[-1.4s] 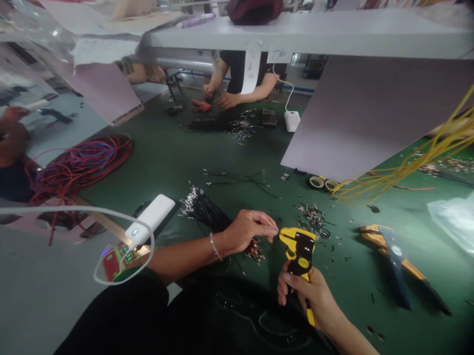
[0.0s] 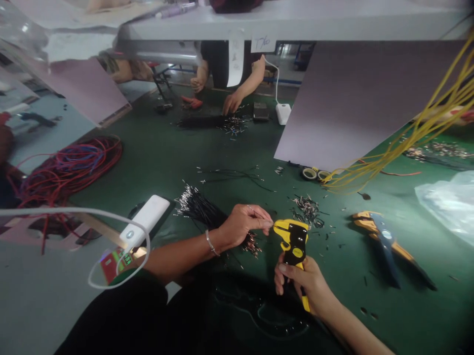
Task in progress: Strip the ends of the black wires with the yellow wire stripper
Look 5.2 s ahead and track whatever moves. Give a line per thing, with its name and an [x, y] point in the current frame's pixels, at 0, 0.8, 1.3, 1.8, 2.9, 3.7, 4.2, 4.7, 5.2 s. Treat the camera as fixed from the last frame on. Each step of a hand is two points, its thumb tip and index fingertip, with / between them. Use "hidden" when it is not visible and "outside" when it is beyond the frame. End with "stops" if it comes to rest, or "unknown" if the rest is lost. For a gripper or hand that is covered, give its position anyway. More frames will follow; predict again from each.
yellow and black wire stripper: [295, 248] [297, 249] [295, 249] [295, 247] [301, 241] [306, 243] [311, 240] [308, 234] [313, 231]
short black wire: [267, 220] [266, 218] [266, 215] [265, 212] [270, 212] [264, 209] [261, 206] [259, 206] [261, 209]
left hand: [274, 224]/[269, 225] [274, 225]/[270, 224] [274, 221]/[268, 220] [274, 218]/[268, 217] [277, 218]/[272, 216] [273, 215]/[270, 215] [270, 212]/[267, 213] stops
right hand: [277, 265]/[281, 267] [278, 265]/[281, 267] [278, 266]/[281, 267] [279, 264]/[283, 267] [290, 265]/[297, 272] [290, 263]/[289, 256] [296, 259]/[293, 249] [292, 254]/[290, 243] [297, 251]/[294, 239]

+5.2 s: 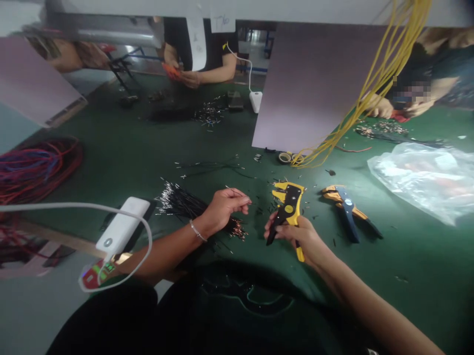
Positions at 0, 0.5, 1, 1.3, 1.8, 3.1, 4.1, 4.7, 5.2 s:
yellow and black wire stripper: [288, 208] [274, 211] [288, 200] [281, 209] [290, 212] [297, 207] [288, 215] [289, 215] [281, 223]
short black wire: [241, 196] [247, 201] [247, 203] [258, 214] [263, 216] [262, 219] [264, 202] [256, 202] [257, 204]
left hand: [249, 199]/[245, 200] [255, 206]/[251, 206] [257, 208]/[252, 209] [271, 223]/[262, 223] [273, 221]/[266, 221] [259, 221]/[262, 228] [266, 206]/[266, 208] [254, 204]/[256, 206] [256, 204]/[256, 209]
right hand: [276, 228]/[273, 219] [264, 233]/[260, 224] [271, 216]/[271, 208] [263, 227]/[262, 220] [272, 231]/[269, 224] [281, 227]/[278, 219] [275, 229]/[273, 225] [279, 236]/[272, 230] [274, 247]/[267, 243]

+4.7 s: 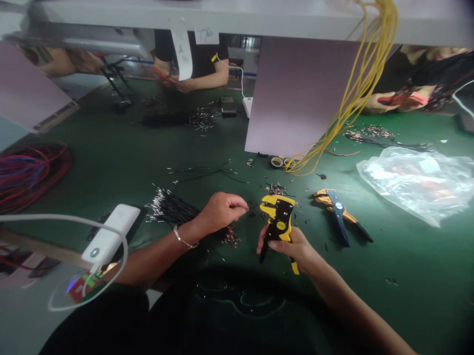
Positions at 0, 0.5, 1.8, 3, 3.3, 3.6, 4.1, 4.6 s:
yellow and black wire stripper: [279, 222] [271, 230] [271, 232] [271, 229] [266, 238] [261, 244] [262, 239] [264, 232]
short black wire: [247, 208] [249, 211] [245, 213] [248, 210] [246, 221] [240, 227] [241, 223] [241, 217]
left hand: [245, 210]/[248, 213] [247, 211]/[248, 216] [241, 212]/[244, 219] [245, 214]/[249, 217] [243, 223]/[246, 228] [237, 229]/[240, 236] [239, 226]/[237, 235] [239, 220]/[237, 229]
right hand: [269, 244]/[263, 237] [264, 255]/[258, 250] [258, 254]/[260, 252] [264, 245]/[267, 249] [267, 247]/[265, 248] [264, 250]/[262, 248] [267, 250]/[265, 251] [266, 244]/[265, 247]

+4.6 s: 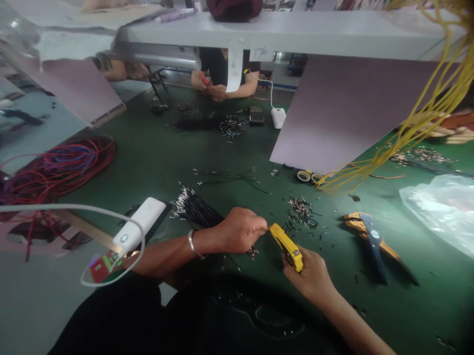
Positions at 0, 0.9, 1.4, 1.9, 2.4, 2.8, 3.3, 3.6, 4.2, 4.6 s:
yellow and black wire stripper: [287, 248] [302, 246] [298, 245] [294, 247] [291, 250] stops
short black wire: [267, 228] [262, 215] [267, 219] [268, 222] stops
left hand: [264, 231]/[261, 239] [262, 216]/[263, 220] [266, 220]/[268, 223] [265, 222]/[267, 227] [266, 224]/[259, 234] [265, 225]/[258, 234] [265, 226]/[265, 231] stops
right hand: [289, 262]/[287, 264] [287, 260]/[285, 258] [287, 270]/[282, 260] [285, 275]/[276, 264] [279, 273]/[277, 269] [277, 269]/[276, 265] [275, 266]/[277, 267] stops

